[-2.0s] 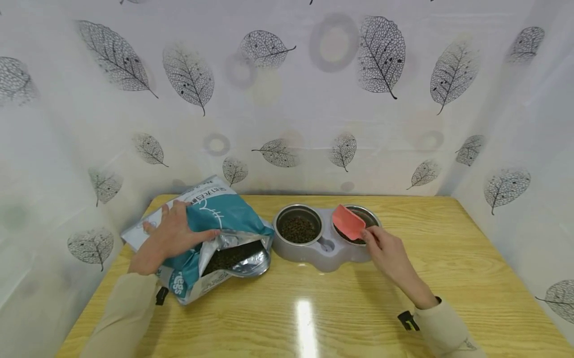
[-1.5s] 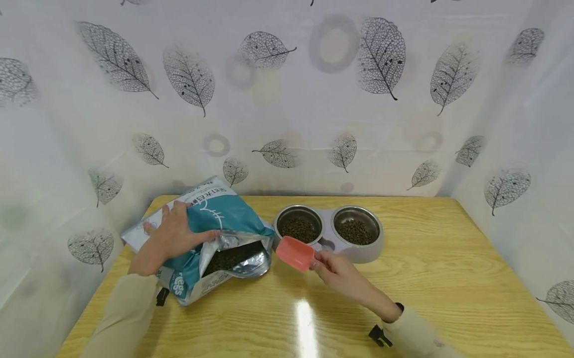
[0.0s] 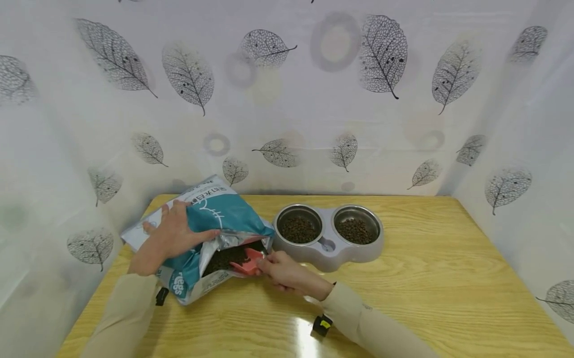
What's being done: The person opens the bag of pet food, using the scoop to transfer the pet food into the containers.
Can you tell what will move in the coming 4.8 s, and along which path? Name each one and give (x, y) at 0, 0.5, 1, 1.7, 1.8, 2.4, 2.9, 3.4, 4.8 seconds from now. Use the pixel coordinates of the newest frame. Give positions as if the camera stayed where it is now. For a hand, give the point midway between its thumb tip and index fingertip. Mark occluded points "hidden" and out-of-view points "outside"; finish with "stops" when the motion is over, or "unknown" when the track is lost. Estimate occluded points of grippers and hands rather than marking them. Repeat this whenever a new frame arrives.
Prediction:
pink plastic scoop: (254, 264) (259, 261) (266, 250) (352, 227) (360, 227) (368, 220) (357, 226) (296, 258) (242, 266)
right hand: (258, 270) (267, 269) (276, 262) (358, 239) (365, 238) (374, 233) (363, 237) (308, 268) (253, 264)

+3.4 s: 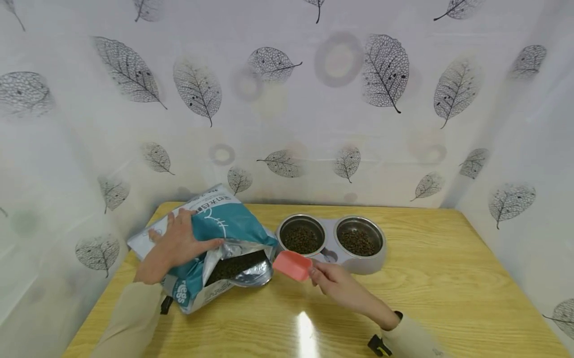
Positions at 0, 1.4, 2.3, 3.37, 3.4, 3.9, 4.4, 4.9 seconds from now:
pink plastic scoop: (299, 267) (245, 275) (260, 272) (265, 259) (265, 259) (268, 250) (290, 240) (339, 231)
right hand: (311, 278) (255, 272) (273, 271) (279, 266) (279, 266) (279, 256) (305, 252) (350, 243)

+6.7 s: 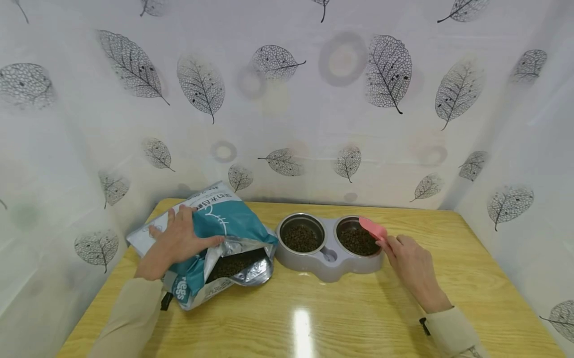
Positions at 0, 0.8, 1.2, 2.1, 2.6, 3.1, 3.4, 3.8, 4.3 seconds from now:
pink plastic scoop: (377, 232) (300, 265) (265, 278) (248, 272) (251, 271) (261, 259) (265, 253) (288, 242) (361, 228)
right hand: (384, 248) (310, 275) (275, 284) (253, 275) (261, 276) (272, 268) (276, 263) (302, 256) (368, 238)

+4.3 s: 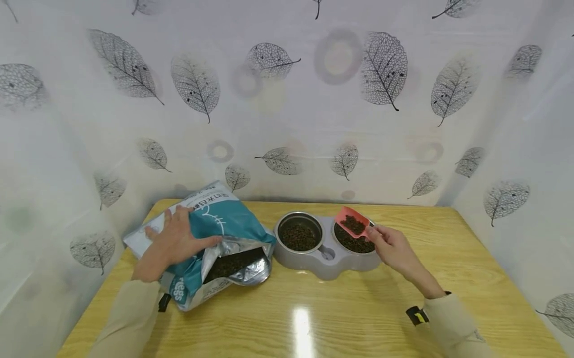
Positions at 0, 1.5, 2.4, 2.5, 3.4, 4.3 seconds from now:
teal and silver pet food bag: hidden (206, 244) (206, 243) (206, 242) (203, 234) (185, 222)
pink plastic scoop: (359, 226) (399, 238) (409, 259) stops
right hand: (365, 236) (404, 250) (415, 278) unknown

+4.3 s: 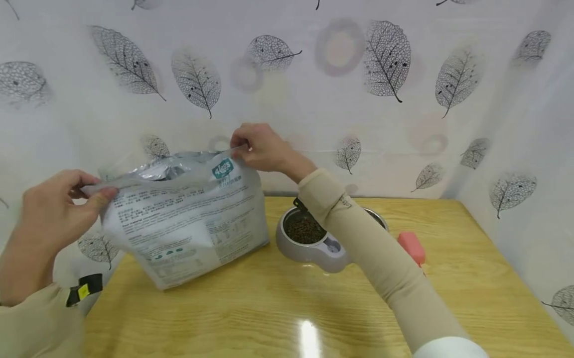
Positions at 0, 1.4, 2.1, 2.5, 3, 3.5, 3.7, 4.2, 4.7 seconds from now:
teal and silver pet food bag: (188, 217) (200, 206) (194, 206) (193, 206) (192, 208) (193, 208) (192, 206) (192, 198) (187, 197)
left hand: (106, 188) (153, 162) (135, 171) (152, 170) (166, 166) (170, 168) (148, 174) (134, 159) (155, 181)
right hand: (229, 154) (215, 157) (220, 150) (208, 154) (199, 159) (193, 161) (206, 156) (215, 150) (252, 156)

